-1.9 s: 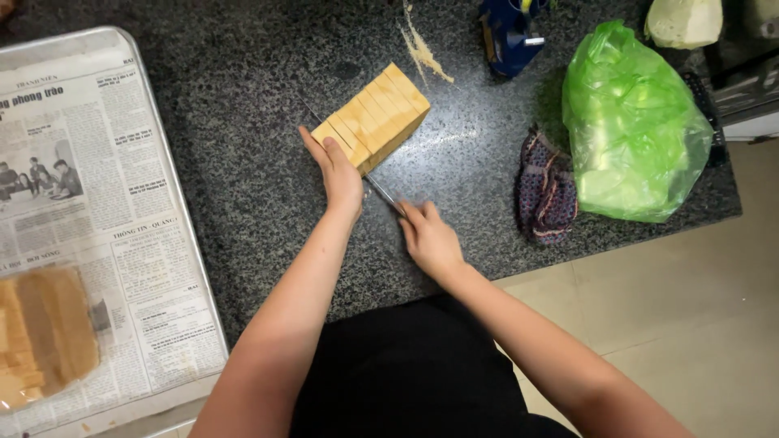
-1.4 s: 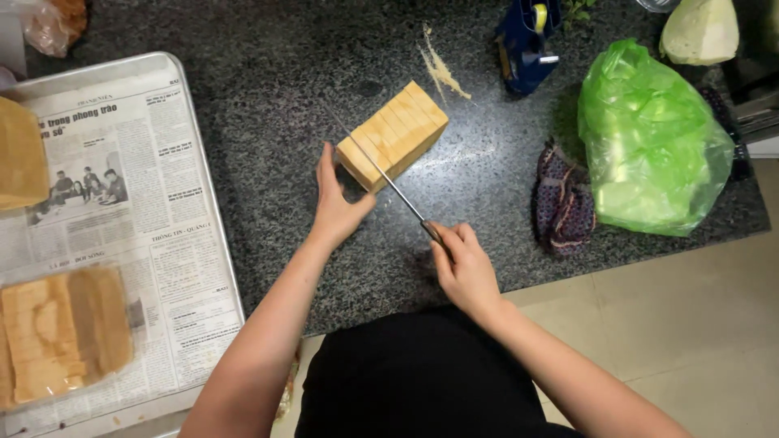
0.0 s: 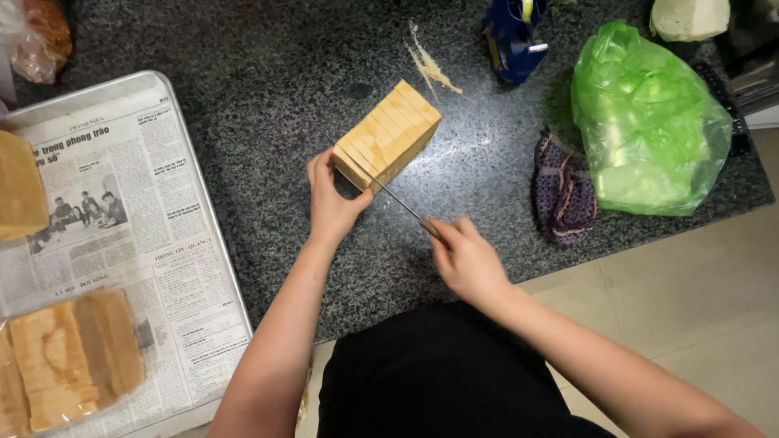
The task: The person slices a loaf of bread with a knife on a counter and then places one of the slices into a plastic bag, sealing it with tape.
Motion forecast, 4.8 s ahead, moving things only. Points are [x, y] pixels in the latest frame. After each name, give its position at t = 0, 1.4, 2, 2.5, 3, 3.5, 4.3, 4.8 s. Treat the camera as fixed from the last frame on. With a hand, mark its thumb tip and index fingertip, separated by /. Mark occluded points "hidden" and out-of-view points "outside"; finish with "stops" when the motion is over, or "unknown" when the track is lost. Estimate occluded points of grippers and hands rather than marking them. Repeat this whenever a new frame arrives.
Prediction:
sliced loaf of bread: [386, 135] [384, 134] [383, 133] [382, 138] [391, 130] [390, 132] [302, 13] [290, 14]
long bread knife: [399, 202] [368, 188] [371, 190] [455, 248] [495, 177] [483, 183] stops
left hand: [369, 190]/[332, 147] [372, 194]/[332, 154] [370, 193]/[330, 155] [371, 194]/[329, 156] [361, 162]/[332, 157] [351, 137]/[333, 144] [258, 68]/[246, 68] [248, 26]/[264, 30]
right hand: [433, 242]/[429, 223] [397, 214]/[392, 199] [397, 215]/[393, 200] [513, 291]/[507, 271] [540, 225]/[540, 200] [405, 73]/[406, 77] [399, 12]/[404, 8] [330, 2]/outside

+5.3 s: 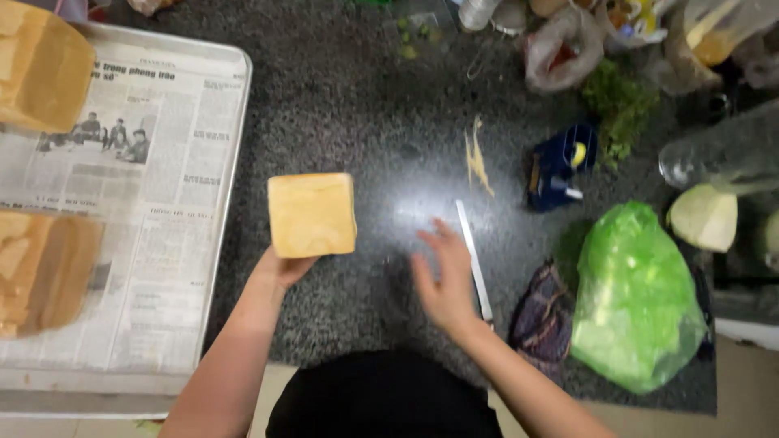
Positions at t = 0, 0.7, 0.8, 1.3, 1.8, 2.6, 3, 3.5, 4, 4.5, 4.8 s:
sliced loaf of bread: [313, 215] [269, 243] [263, 246] [233, 260] [236, 250] [262, 228] [240, 233] [279, 244] [363, 252] [395, 267] [387, 249]
long bread knife: [477, 275] [465, 280] [431, 274] [416, 270] [398, 259] [417, 217] [303, 170] [456, 197] [455, 250] [454, 257] [454, 257]
left hand: [302, 215]/[321, 206] [267, 254]/[298, 241] [265, 255]/[295, 240] [228, 259]/[267, 239] [232, 244]/[266, 226] [255, 228]/[287, 216] [235, 228]/[268, 212] [277, 239]/[303, 228] [339, 260]/[357, 251] [366, 264]/[380, 259] [340, 266]/[354, 266]
right hand: [416, 258]/[422, 235] [466, 312]/[473, 309] [448, 315]/[453, 306] [436, 294]/[430, 285] [408, 271]/[406, 268] [418, 221]/[416, 219] [307, 176]/[307, 180] [460, 210]/[461, 206] [451, 262]/[465, 250] [435, 253]/[399, 240] [473, 269]/[449, 263]

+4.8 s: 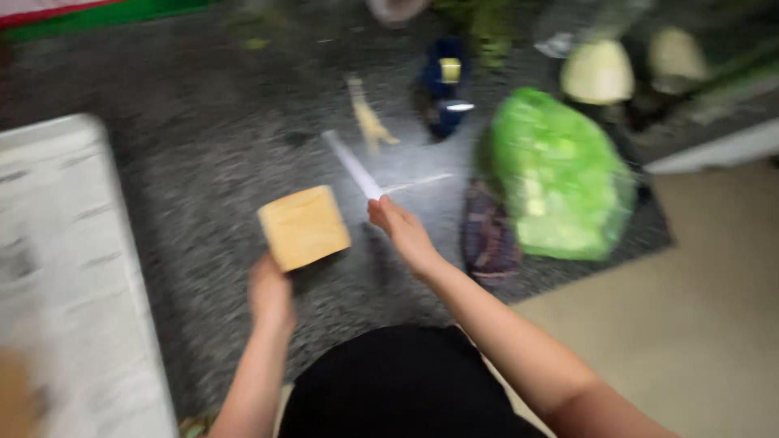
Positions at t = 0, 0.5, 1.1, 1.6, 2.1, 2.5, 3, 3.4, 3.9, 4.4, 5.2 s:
green plastic bag: [560, 176] [539, 176] [579, 184] [558, 199] [548, 190] [535, 188] [560, 175] [548, 170] stops
clear plastic bag: hidden hidden hidden [581, 205] [571, 192] [555, 195] [609, 170] [525, 6] [275, 180] [261, 303] [257, 237]
left hand: [274, 252]/[290, 248] [407, 240]/[408, 232] [547, 191]/[554, 183] [561, 221]/[559, 181] [563, 224]/[566, 201] [545, 220]/[541, 219] [617, 135]/[614, 138] outside [106, 223]/outside [219, 234]/[225, 224] [70, 139]/[101, 169]
right hand: [391, 198]/[374, 204] [595, 170]/[617, 167] [528, 216]/[528, 218] [581, 256]/[646, 246] [603, 244]/[617, 238] [599, 236]/[625, 237] [636, 213]/[636, 204] [554, 118]/[507, 129] [415, 102]/[419, 137] [303, 198]/[279, 177] [316, 14]/[324, 79]

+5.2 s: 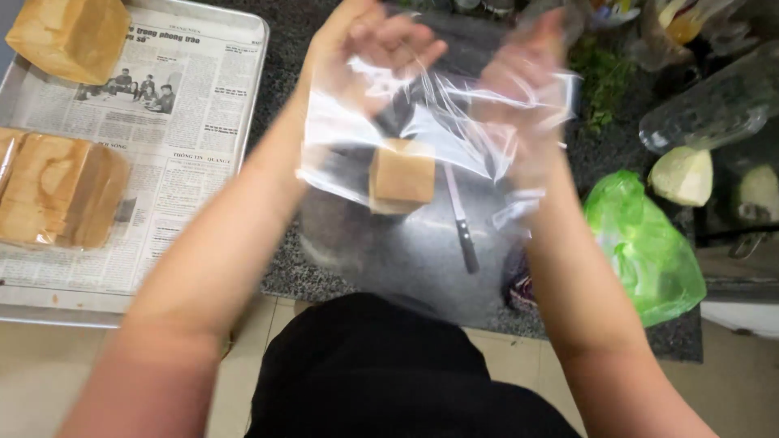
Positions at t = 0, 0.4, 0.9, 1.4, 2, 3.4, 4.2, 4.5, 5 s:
sliced loaf of bread: [402, 176] [402, 176] [402, 176] [402, 176] [402, 199] [403, 179] [395, 142] [397, 142] [417, 145]
clear plastic bag: [420, 170] [376, 307] [396, 272] [420, 230] [394, 216] [399, 180] [392, 131] [395, 130] [418, 137]
left hand: [389, 29]/[385, 59] [358, 206]/[363, 216] [376, 160]/[377, 160] [363, 168]/[381, 182] [368, 209]/[369, 205] [363, 175]/[379, 167] [399, 183]/[372, 141] [375, 185]/[379, 175] [366, 102]/[360, 129]
right hand: [559, 33]/[543, 78] [446, 212]/[439, 216] [446, 164]/[440, 169] [433, 184]/[426, 181] [426, 203]/[428, 204] [425, 185]/[408, 177] [407, 170]/[417, 152] [416, 187]/[415, 186] [475, 117]/[486, 138]

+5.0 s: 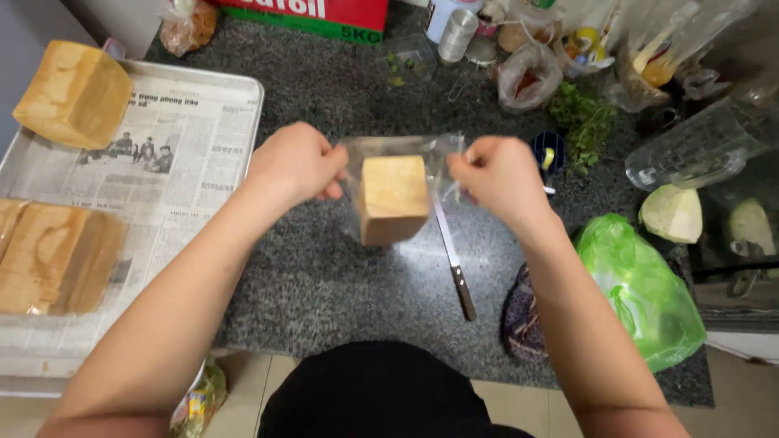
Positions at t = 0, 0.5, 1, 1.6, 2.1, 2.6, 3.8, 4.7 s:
sliced loaf of bread: [393, 197] [374, 243] [381, 230] [370, 254] [373, 244] [370, 245] [376, 241] [382, 257]
clear plastic bag: [396, 186] [380, 241] [383, 223] [372, 247] [373, 232] [369, 231] [373, 227] [382, 257]
left hand: [341, 154]/[338, 180] [373, 172]/[348, 170] [406, 274]/[401, 252] [321, 261]/[331, 193] [361, 259]/[326, 232] [354, 254]/[338, 227] [374, 287]/[366, 245] [371, 290]/[391, 259]
right hand: [452, 162]/[465, 181] [410, 287]/[436, 314] [397, 182]/[403, 177] [462, 209]/[452, 197] [398, 254]/[411, 222] [376, 278]/[394, 233] [375, 281]/[372, 245] [371, 237]/[357, 231]

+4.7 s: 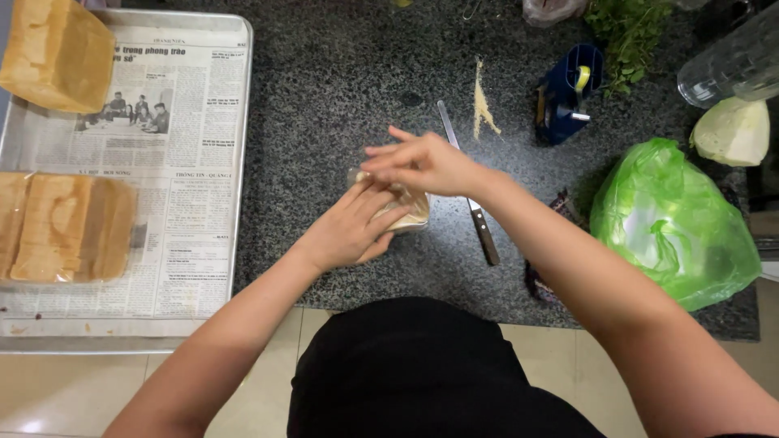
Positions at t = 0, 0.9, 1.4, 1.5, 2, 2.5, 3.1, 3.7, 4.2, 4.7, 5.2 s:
sliced loaf of bread: [396, 202] [399, 195] [399, 183] [397, 183] [397, 182] [395, 185] [401, 180] [400, 183] [397, 191] [387, 194] [379, 199]
clear plastic bag: [396, 202] [402, 194] [402, 182] [400, 182] [400, 181] [399, 184] [404, 179] [403, 182] [398, 190] [387, 194] [381, 199]
strip of clear tape: hidden hidden hidden hidden hidden hidden hidden [577, 117] [548, 132] [446, 210] [410, 232]
left hand: [388, 237]/[407, 203] [394, 231]/[410, 199] [392, 226]/[410, 192] [390, 223]/[410, 192] [387, 224]/[406, 189] [386, 227]/[405, 192] [392, 219]/[407, 189] [393, 222]/[410, 192] [392, 231]/[404, 193] [392, 233]/[381, 189] [382, 239]/[387, 211]
right hand: [383, 181]/[368, 176] [606, 113]/[613, 116] [592, 91]/[587, 95] [598, 104]/[594, 108] [599, 111]/[580, 127] [579, 131]/[570, 134] [566, 117]/[556, 127] [584, 116]/[563, 129] [549, 140]/[539, 150] [442, 219]/[470, 188] [416, 248]/[438, 228]

